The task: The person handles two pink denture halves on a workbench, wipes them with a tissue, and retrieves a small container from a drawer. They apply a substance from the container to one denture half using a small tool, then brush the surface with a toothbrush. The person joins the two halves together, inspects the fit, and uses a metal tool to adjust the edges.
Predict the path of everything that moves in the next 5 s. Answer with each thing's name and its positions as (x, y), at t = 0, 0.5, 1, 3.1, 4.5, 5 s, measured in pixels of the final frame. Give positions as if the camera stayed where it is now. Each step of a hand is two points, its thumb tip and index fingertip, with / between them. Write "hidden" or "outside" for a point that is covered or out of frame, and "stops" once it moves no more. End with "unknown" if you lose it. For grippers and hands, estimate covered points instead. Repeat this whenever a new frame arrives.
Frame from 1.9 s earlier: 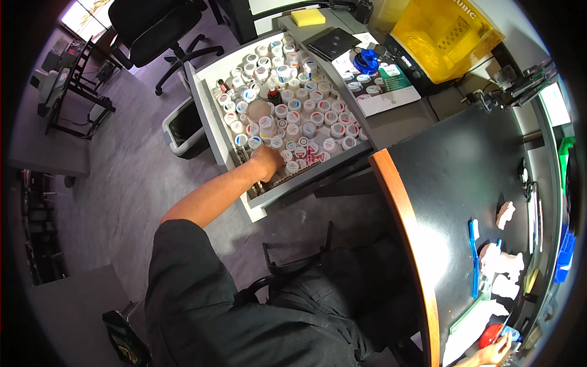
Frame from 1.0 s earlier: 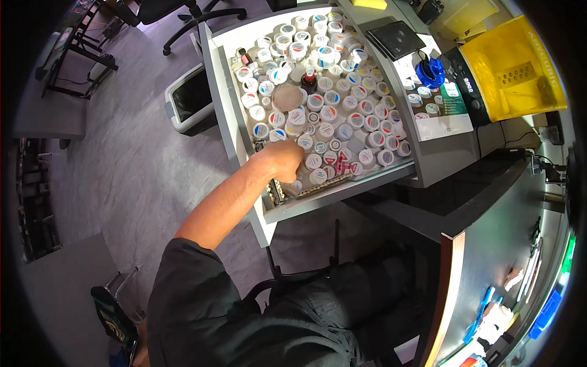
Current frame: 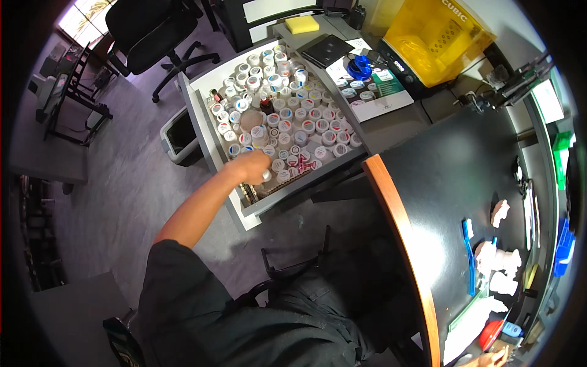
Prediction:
small white jar: (266, 175) (293, 208) (343, 276) (347, 285) stops
small white jar lid: (265, 172) (289, 206) (336, 273) (346, 284) (339, 296) (336, 298)
left hand: (257, 182)/(262, 173) (283, 219)/(296, 199) (329, 283)/(348, 268) (339, 293)/(356, 278) (333, 300)/(360, 293) (331, 302)/(358, 293)
right hand: (496, 338)/(499, 337) (377, 332)/(384, 321) (343, 280)/(341, 263) (342, 294)/(356, 276) (359, 292)/(351, 273) (360, 291)/(349, 273)

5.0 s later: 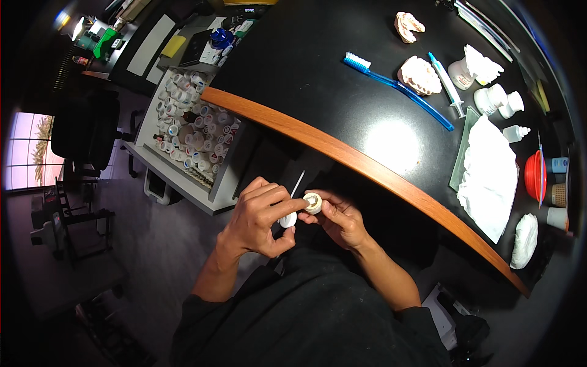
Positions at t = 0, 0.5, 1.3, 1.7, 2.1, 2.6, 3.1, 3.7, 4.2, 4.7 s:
small white jar: (312, 203) (315, 200) (315, 207) (326, 209) (323, 212) (323, 214) (326, 209) (357, 229) (351, 250) (390, 236)
small white jar lid: (288, 219) (288, 220) (279, 213) (288, 218) (296, 219) (306, 219) (315, 220) (362, 213) (385, 210) (382, 213)
left hand: (289, 226)/(306, 204) (289, 228)/(311, 199) (304, 210)/(305, 203) (314, 213)/(319, 206) (314, 215)/(316, 209) (321, 219)/(314, 216) (309, 209)/(314, 204) (329, 225)/(334, 205) (352, 192)/(359, 185) (393, 214)/(398, 206)
right hand: (324, 204)/(306, 192) (328, 203)/(308, 190) (328, 209)/(311, 194) (337, 215)/(321, 194) (335, 215)/(318, 198) (335, 215)/(315, 201) (336, 212)/(320, 195) (368, 228)/(351, 219) (355, 243)/(340, 245) (413, 230)/(384, 225)

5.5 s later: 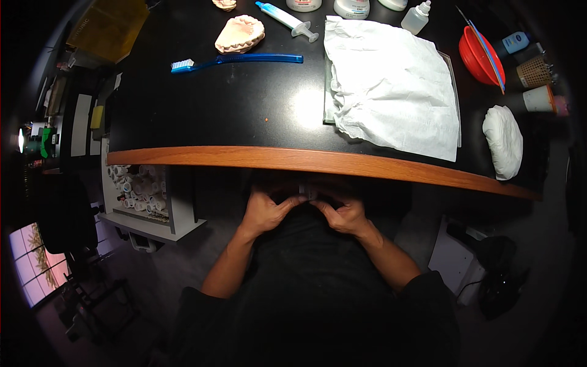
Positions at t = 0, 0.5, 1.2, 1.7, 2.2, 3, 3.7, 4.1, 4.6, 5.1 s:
grey drawer full of small jars: (145, 200) (145, 200) (145, 200) (145, 200) (135, 188) (129, 162) (124, 152) hidden hidden hidden
small white jar: (311, 192) (302, 200) (263, 218) (143, 247) hidden hidden hidden hidden hidden hidden
small white jar lid: (302, 191) (296, 201) (257, 220) (140, 248) hidden hidden hidden hidden hidden hidden
left hand: (304, 198)/(299, 183) (297, 190)/(301, 194) (263, 227)/(262, 213) (143, 245)/(143, 247) (155, 234)/(159, 227) (156, 177)/(155, 178) (150, 147)/(163, 135) (120, 189)/(113, 177) (250, 65)/(243, 62) (312, 17)/(296, 19)
right hand: (312, 204)/(311, 188) (308, 205)/(303, 193) (288, 217)/(284, 181) (286, 203)/(283, 198) (289, 202)/(287, 198) (287, 206)/(286, 202) (311, 203)/(308, 197) (327, 250)/(314, 238) (464, 130)/(461, 113) (423, 51)/(421, 41)

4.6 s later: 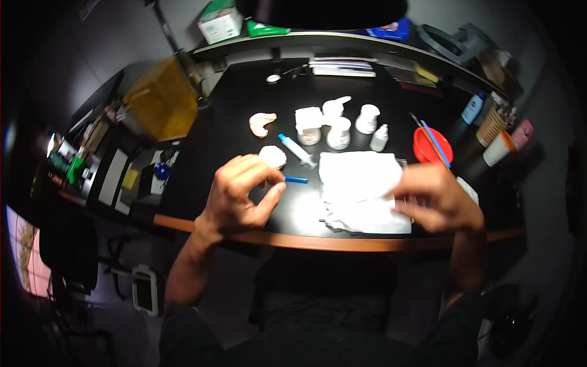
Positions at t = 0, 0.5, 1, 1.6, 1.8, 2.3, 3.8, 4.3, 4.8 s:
left hand: (279, 185)/(276, 183) (311, 154)/(302, 156) (245, 114)/(238, 124) (240, 117)/(240, 121) (247, 123)/(244, 123) (252, 115)/(253, 114) (296, 143)/(294, 142) (254, 135)/(259, 135) (240, 131)/(235, 129)
right hand: (397, 207)/(392, 198) (377, 164)/(374, 158) (365, 171)/(364, 167) (368, 169)/(367, 166) (368, 170)/(366, 167) (373, 169)/(371, 166) (396, 152)/(392, 150) (368, 191)/(364, 185) (362, 195)/(345, 187)

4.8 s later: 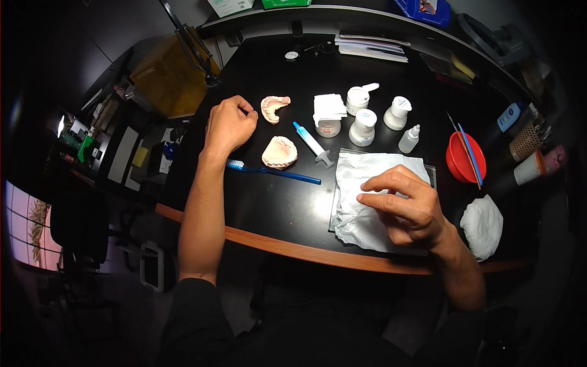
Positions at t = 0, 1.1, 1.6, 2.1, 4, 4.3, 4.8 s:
blue toothbrush: (273, 172) (273, 172) (273, 172) (274, 175) (247, 284) (246, 283) (242, 274)
pink full-palate denture half: (279, 152) (279, 152) (281, 149) (236, 167) (229, 291) (229, 301) (226, 296)
left hand: (251, 114)/(246, 110) (268, 141)/(278, 128) (276, 168)/(290, 138) (247, 180)/(238, 147) (230, 305)/(226, 245) (231, 314)/(229, 251) (230, 307)/(217, 246)
right hand: (383, 208)/(364, 199) (388, 201)/(375, 193) (397, 194)/(384, 186) (293, 205)/(287, 184) (263, 275)/(260, 275) (254, 281)/(251, 278) (253, 273)/(248, 271)

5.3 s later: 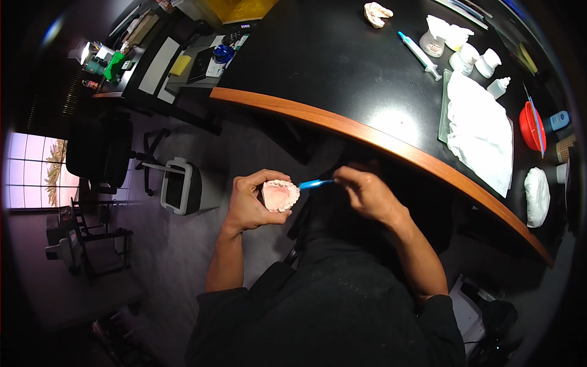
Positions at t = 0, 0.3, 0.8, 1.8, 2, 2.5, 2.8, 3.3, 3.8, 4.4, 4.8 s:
blue toothbrush: (328, 182) (302, 193) (316, 174) (372, 87) (399, 98) stops
pink full-palate denture half: (280, 195) (284, 192) (276, 189) (332, 116) (446, 91) (493, 79) (488, 92) (489, 91) (486, 93) (482, 88) (484, 88)
pink U-shaped denture half: (376, 14) (376, 14) (376, 14) (376, 14) (376, 14) (376, 14) (362, 22) outside (446, 69) (449, 78) (453, 80)
left hand: (288, 213)/(288, 179) (281, 206)/(291, 178) (266, 202)/(289, 178) (369, 143)/(347, 81) (454, 118)/(449, 65) outside (360, 13)/(346, 14) outside (457, 79)/(444, 54) (456, 92)/(458, 62) (458, 104)/(468, 59)
right hand: (341, 186)/(335, 179) (315, 192)/(310, 186) (325, 180)/(319, 173) (416, 91)/(384, 87) (478, 94)/(440, 76) (512, 81)/(489, 58) (511, 93)/(483, 69) (511, 96)/(481, 71) (484, 107)/(482, 78) (473, 103)/(481, 76) (472, 112)/(489, 75)

